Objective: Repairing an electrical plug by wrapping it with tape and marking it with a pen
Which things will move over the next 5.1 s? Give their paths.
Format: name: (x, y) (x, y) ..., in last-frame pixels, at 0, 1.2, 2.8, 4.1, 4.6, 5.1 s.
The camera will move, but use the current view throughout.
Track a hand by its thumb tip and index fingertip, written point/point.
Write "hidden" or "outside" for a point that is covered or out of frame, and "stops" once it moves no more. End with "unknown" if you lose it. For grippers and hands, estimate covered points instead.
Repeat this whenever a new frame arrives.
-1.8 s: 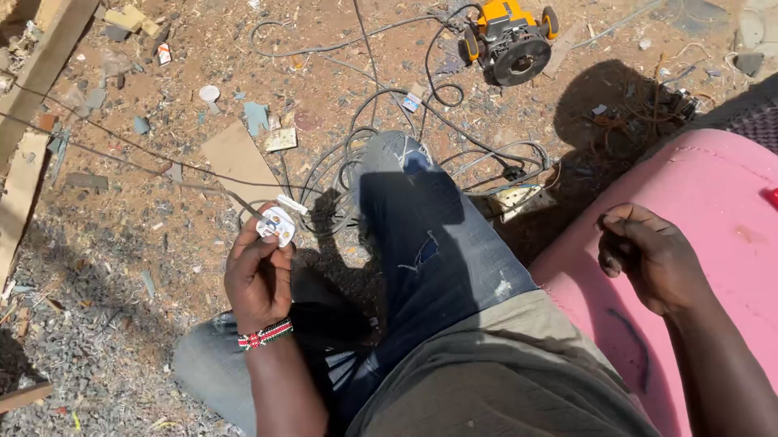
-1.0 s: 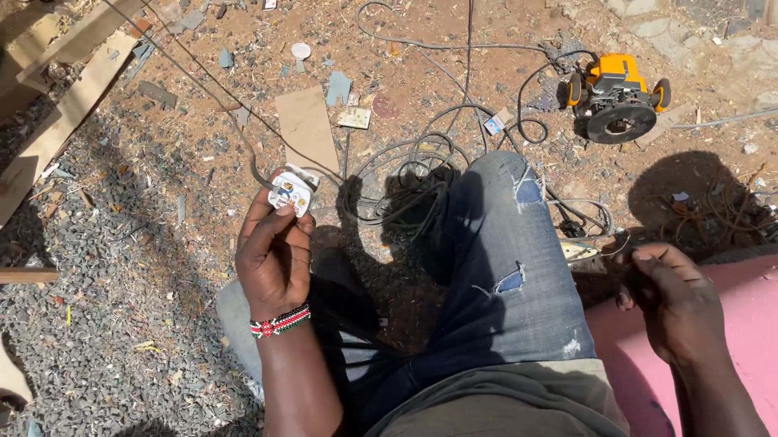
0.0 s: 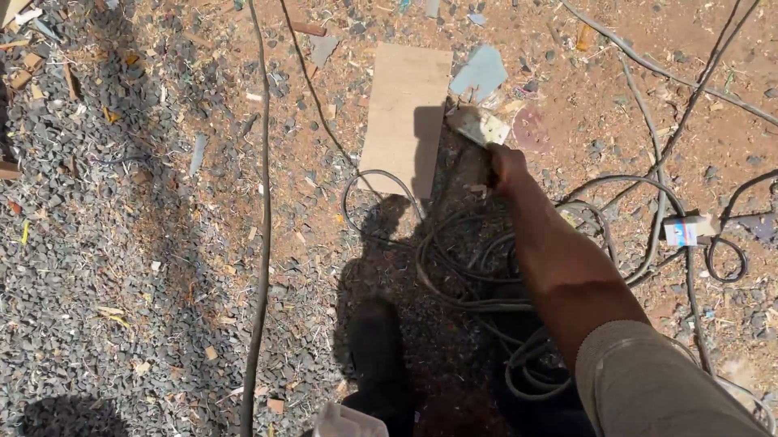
white plug cover: (350, 422) hidden outside hidden hidden outside

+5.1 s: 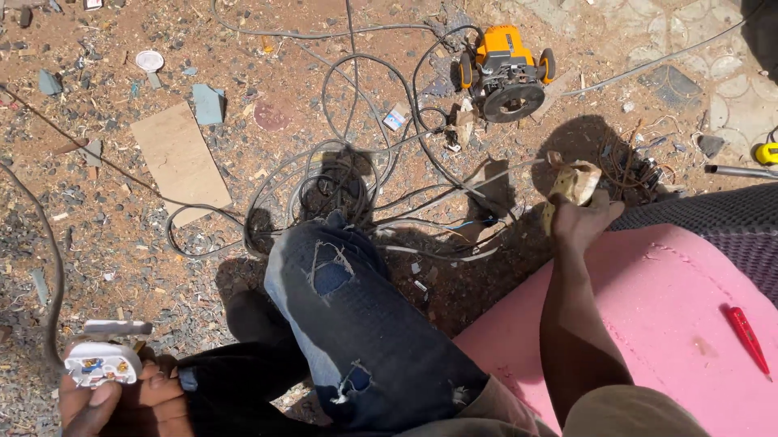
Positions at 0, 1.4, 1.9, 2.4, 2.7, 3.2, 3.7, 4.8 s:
open white electrical plug with grey cord: (102, 364) outside outside outside outside outside outside (252, 406)
white plug cover: (117, 328) outside outside outside outside outside outside (227, 386)
double socket on wooden block: (571, 191) outside (583, 94) (608, 172) (617, 201) (602, 211) (617, 219) (346, 306)
left hand: (104, 393)/(83, 359) outside outside outside outside outside outside (253, 428)/(243, 378)
right hand: (555, 192)/(589, 196) outside unknown

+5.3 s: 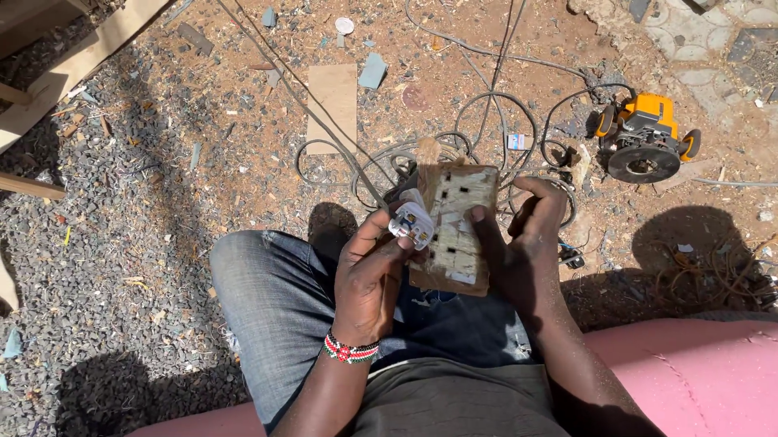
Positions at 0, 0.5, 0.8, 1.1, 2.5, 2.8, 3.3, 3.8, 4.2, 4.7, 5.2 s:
open white electrical plug with grey cord: (411, 226) (416, 233) (415, 230) (426, 242) (430, 248) (429, 246) (426, 246) (424, 247) (428, 248) (439, 248) (443, 249)
white plug cover: (411, 198) (437, 201) (454, 203) (455, 214) (449, 213) (445, 207) (438, 204) (439, 203) stops
double socket on wooden block: (455, 228) (468, 236) stops
left hand: (408, 244)/(403, 211) (401, 254)/(402, 217) (409, 249)/(406, 215) (424, 254)/(422, 230) (428, 255)/(414, 228) (426, 253)/(417, 228) (423, 258)/(415, 226) (414, 249)/(411, 227) (420, 253)/(417, 231) (429, 253)/(424, 229) (432, 260)/(427, 229)
right hand: (474, 211)/(510, 188) (422, 244)/(401, 193) (452, 228)/(429, 179) (458, 234)/(435, 191) (457, 237)/(447, 205) (459, 222)/(438, 196) (456, 224)/(426, 204) (470, 234)/(431, 181) (445, 280)/(448, 231) (450, 272)/(458, 236) (449, 271)/(458, 233)

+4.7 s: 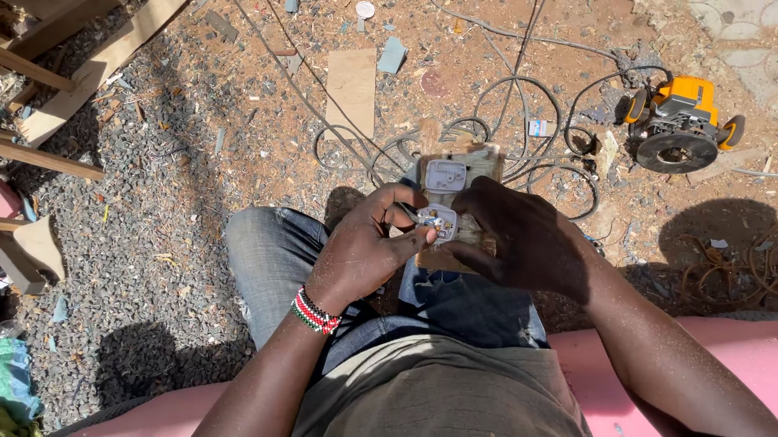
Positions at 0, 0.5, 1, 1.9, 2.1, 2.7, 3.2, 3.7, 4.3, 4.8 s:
double socket on wooden block: (462, 200) (462, 200) (462, 200) (462, 200) (462, 200) (462, 200) (462, 200) (462, 200) (462, 200) (482, 199)
left hand: (425, 228)/(422, 204) (429, 235)/(425, 204) (432, 237)/(426, 206) (434, 241)/(426, 208) (435, 238)/(428, 209) (434, 237)/(427, 210) (437, 240)/(430, 214) (425, 247)/(427, 213) (426, 241)/(425, 209) (422, 252)/(410, 204)
right hand: (447, 247)/(455, 211) (445, 247)/(456, 208) (463, 249)/(468, 218) (456, 248)/(450, 241) (456, 248)/(448, 243) (457, 249)/(450, 228) (449, 247)/(456, 211) (453, 244)/(457, 210) (613, 252)/(599, 248) outside

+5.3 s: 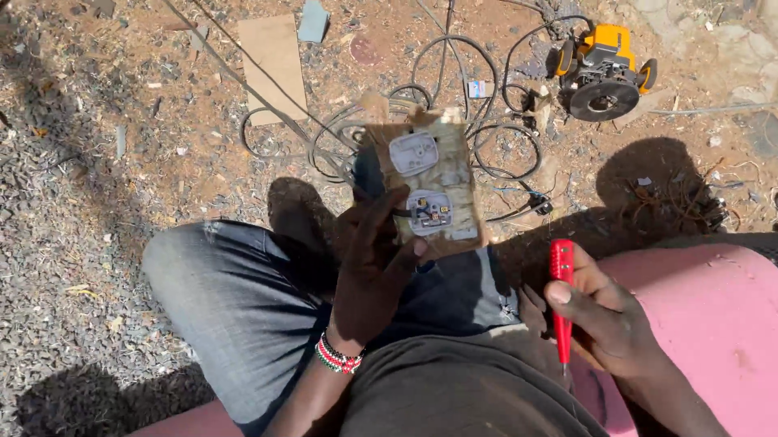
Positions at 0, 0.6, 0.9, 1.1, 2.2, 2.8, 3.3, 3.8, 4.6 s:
double socket on wooden block: (428, 185) (397, 171) (390, 174) (390, 174) (391, 180) (398, 178) (406, 181) (427, 175) (437, 161)
red voltage tester pen: (562, 303) (415, 248) (412, 245) (411, 246) (417, 217) (399, 209) (535, 170) (576, 156) (594, 132)
left hand: (421, 245)/(402, 198) (416, 241)/(395, 197) (404, 236)/(391, 195) (403, 237)/(389, 195) (401, 244)/(393, 196) (408, 241)/(394, 195) (410, 245)/(386, 195) (426, 246)/(436, 164) (440, 237)/(453, 167)
right hand: (556, 287)/(552, 281) (449, 234)/(453, 293) (442, 237)/(456, 287) (442, 237)/(459, 280) (450, 198)/(501, 233) (439, 215)/(464, 250) (549, 192)/(535, 189) (606, 139)/(548, 174) (606, 145)/(599, 120)

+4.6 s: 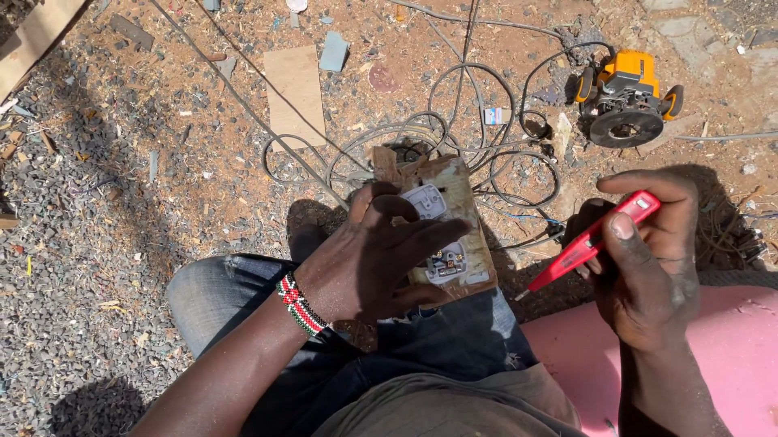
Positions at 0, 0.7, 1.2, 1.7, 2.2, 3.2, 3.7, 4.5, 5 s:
double socket on wooden block: (445, 228) (439, 220) (439, 222) (438, 222) (436, 222) (435, 224) (433, 223) stops
red voltage tester pen: (593, 242) (524, 220) (532, 228) (533, 230) (523, 222) (522, 221) (519, 222) (498, 222) (498, 220)
left hand: (449, 296)/(462, 229) (446, 290)/(442, 208) (448, 291)/(438, 212) (449, 291)/(439, 210) (450, 290)/(437, 209) (447, 294)/(436, 212) (445, 290)/(401, 188) stops
right hand: (616, 223)/(609, 192) (538, 214)/(542, 174) (551, 210)/(548, 185) (554, 216)/(558, 199) (545, 210)/(550, 193) (542, 208)/(547, 192) (542, 208)/(546, 192) (517, 206)/(520, 190) (517, 204)/(521, 189)

